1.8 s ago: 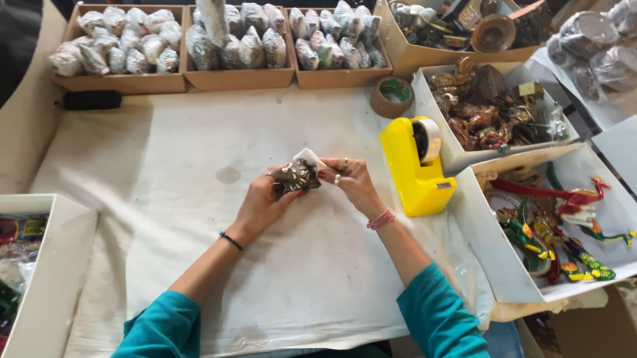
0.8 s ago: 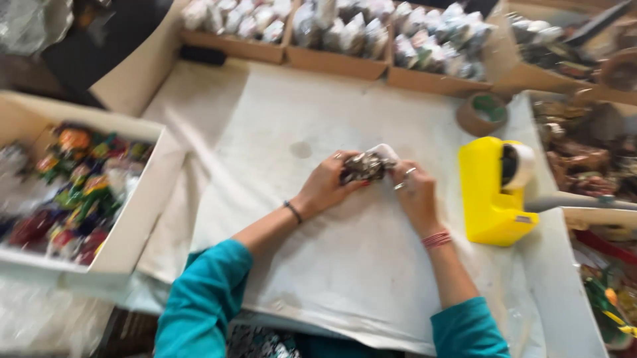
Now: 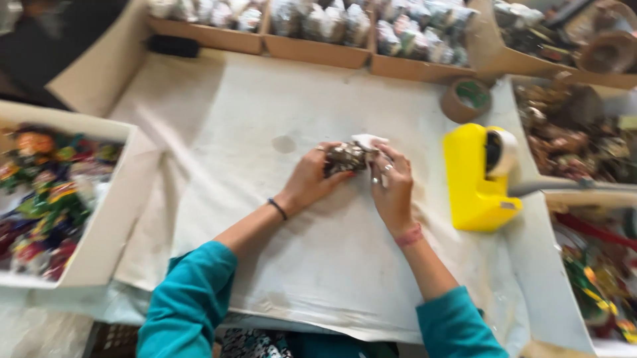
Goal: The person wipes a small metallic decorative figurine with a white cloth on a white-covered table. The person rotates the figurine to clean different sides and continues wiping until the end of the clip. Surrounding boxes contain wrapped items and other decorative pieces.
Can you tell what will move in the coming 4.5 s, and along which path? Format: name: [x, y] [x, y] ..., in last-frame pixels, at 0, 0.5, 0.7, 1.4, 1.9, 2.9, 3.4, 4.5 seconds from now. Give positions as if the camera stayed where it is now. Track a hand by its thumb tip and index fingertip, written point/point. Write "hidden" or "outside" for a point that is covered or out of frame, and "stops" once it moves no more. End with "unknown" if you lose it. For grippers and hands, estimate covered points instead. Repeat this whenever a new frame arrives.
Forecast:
small white cloth: [369, 142] [382, 141] [383, 140] [380, 142] [390, 146] [371, 138] [350, 149] [348, 150]
right hand: [374, 164]/[374, 155] [375, 167]/[373, 154] [386, 163]/[383, 146] [372, 169]/[371, 154] [393, 158]/[393, 146] [381, 152]/[383, 144] [352, 174]/[347, 161] [352, 176]/[341, 165]

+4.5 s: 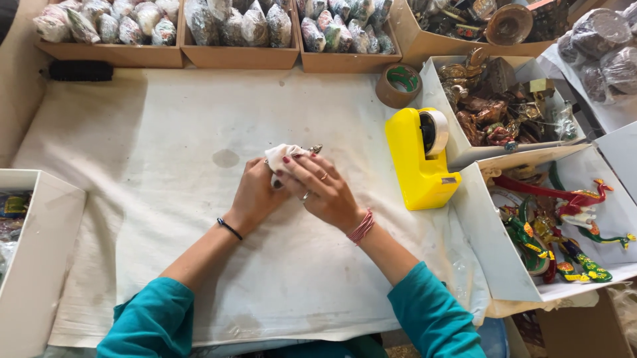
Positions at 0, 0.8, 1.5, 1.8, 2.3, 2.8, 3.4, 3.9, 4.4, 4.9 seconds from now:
small metallic animal figurine: [283, 172] [288, 173] [291, 169] [302, 160] [298, 165] [279, 161] [280, 173] [286, 173] [276, 168] [270, 162]
small white cloth: [284, 156] [294, 157] [297, 155] [291, 167] [310, 146] [290, 144] [291, 154] [291, 148] [279, 143] [280, 139]
left hand: [294, 183]/[289, 156] [300, 183]/[286, 162] [299, 186]/[292, 157] [299, 187]/[297, 154] [307, 181]/[287, 151] [289, 175]/[274, 134] [289, 185]/[284, 154] [292, 183]/[290, 157] [284, 174]/[280, 158] [283, 170]/[277, 155]
right hand: [293, 181]/[279, 173] [299, 182]/[288, 174] [296, 181]/[295, 172] [301, 185]/[290, 180] [324, 162]/[315, 149] [294, 188]/[292, 158] [281, 203]/[287, 160] [280, 202]/[295, 154] [276, 203]/[286, 155] [281, 199]/[287, 155]

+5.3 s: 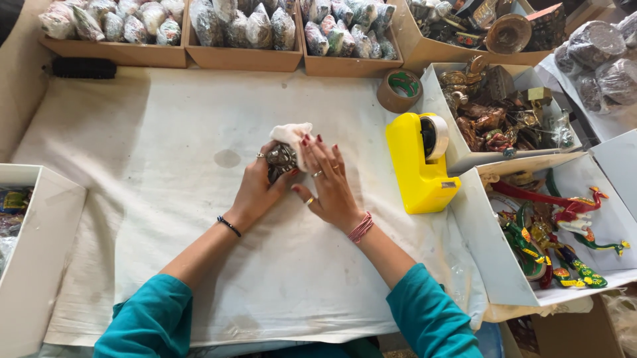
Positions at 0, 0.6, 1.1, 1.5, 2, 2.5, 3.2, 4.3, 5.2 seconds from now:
small metallic animal figurine: [282, 159] [293, 168] [288, 161] [285, 161] [294, 168] [295, 167] stops
small white cloth: [293, 136] [311, 153] [299, 140] [312, 146] [304, 148] [306, 150] [304, 146] [315, 134] [319, 148]
left hand: [292, 172]/[280, 138] [299, 181]/[292, 148] [295, 175]/[283, 142] [294, 176]/[285, 144] [304, 185]/[293, 150] [300, 182]/[292, 165] [301, 183]/[293, 159] [297, 171]/[288, 155] [300, 178]/[292, 161]
right hand: [289, 190]/[302, 144] [302, 178]/[312, 158] [311, 169]/[305, 154] [311, 165]/[318, 154] [320, 161]/[317, 152] [320, 158]/[318, 154] [314, 165]/[314, 153] [327, 150]/[326, 149] [322, 154]/[321, 147]

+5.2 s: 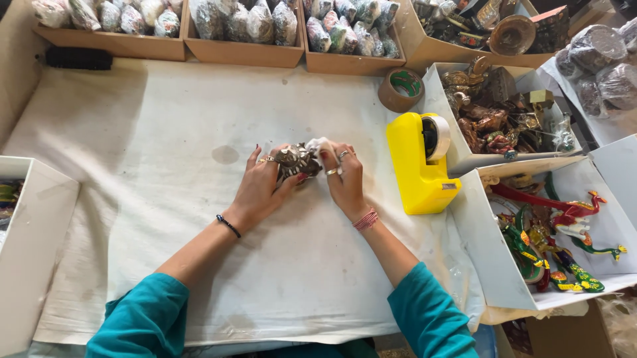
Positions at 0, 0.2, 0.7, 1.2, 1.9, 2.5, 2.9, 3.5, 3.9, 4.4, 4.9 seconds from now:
small metallic animal figurine: [296, 162] [289, 156] [289, 159] [294, 164] [287, 161] [300, 170] [300, 167] [280, 153] [273, 149] [274, 150] [274, 154]
small white cloth: [320, 148] [317, 150] [314, 153] [314, 144] [320, 156] [323, 153] [319, 152] [321, 157] [332, 144] [335, 147] [344, 141]
left hand: [300, 178]/[292, 160] [294, 165]/[288, 159] [299, 175]/[286, 148] [302, 178]/[287, 148] [301, 175]/[279, 150] [308, 188]/[289, 157] [307, 187]/[289, 155] [282, 162]/[265, 133] [276, 154]/[253, 130] [273, 154]/[255, 131] [275, 160]/[261, 130]
right hand: [322, 154]/[322, 147] [320, 156]/[319, 146] [314, 160]/[317, 153] [322, 150]/[325, 147] [317, 157]/[322, 149] [321, 161]/[318, 152] [324, 167]/[316, 153] [329, 156]/[328, 150] [356, 139]/[342, 134] [346, 143]/[342, 135] [357, 147]/[357, 130]

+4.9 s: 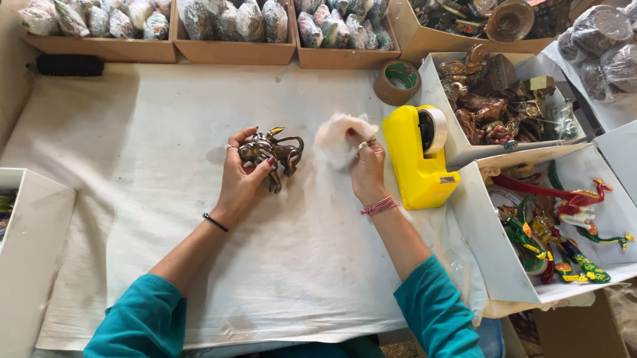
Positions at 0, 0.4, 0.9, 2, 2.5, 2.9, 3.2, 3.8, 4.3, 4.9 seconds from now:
small metallic animal figurine: [270, 153] [267, 160] [272, 159] [285, 170] [278, 170] [274, 172] stops
small white cloth: [341, 137] [290, 148] [291, 149] [309, 155] [294, 159] [287, 164] stops
left hand: [270, 160]/[255, 129] [283, 172]/[268, 137] [284, 173]/[271, 135] [300, 189]/[273, 136] [298, 186]/[270, 139] [301, 190]/[268, 150] [303, 189]/[269, 150] [301, 188]/[269, 151] [297, 188]/[285, 158] [301, 190]/[270, 153]
right hand: [354, 143]/[354, 125] [300, 167]/[292, 145] [297, 170]/[290, 157] [322, 161]/[318, 154] [309, 175]/[296, 167] [297, 179]/[290, 164] [298, 176]/[297, 153] [298, 178]/[288, 157] [300, 178]/[290, 163] [298, 174]/[297, 149]

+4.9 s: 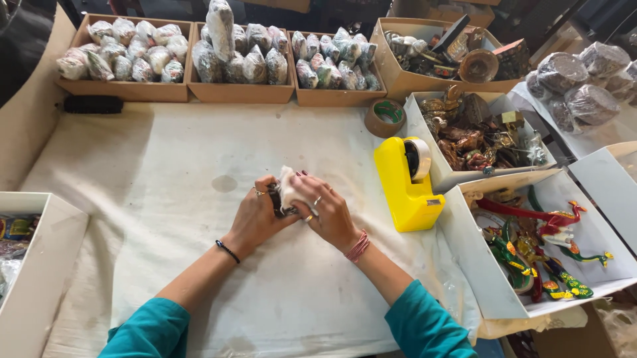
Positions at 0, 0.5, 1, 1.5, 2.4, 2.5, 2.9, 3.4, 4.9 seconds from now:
small metallic animal figurine: [278, 200] [277, 198] [280, 201] [272, 186] [275, 188] [270, 187] [268, 189] stops
small white cloth: [289, 186] [283, 187] [286, 189] [293, 177] [297, 195] [293, 190] [290, 198] [283, 201] [284, 197]
left hand: [300, 214]/[272, 180] [297, 211]/[274, 176] [298, 211]/[274, 176] [294, 201]/[267, 173] [281, 191]/[265, 175] [273, 183]/[258, 173] [268, 182]/[257, 173] stops
right hand: [298, 197]/[297, 175] [292, 204]/[287, 184] [300, 199]/[288, 184] [302, 192]/[298, 175] [296, 199]/[295, 193] [293, 199]/[294, 196] [290, 201]/[286, 192] [290, 203]/[287, 197] [287, 201]/[286, 199]

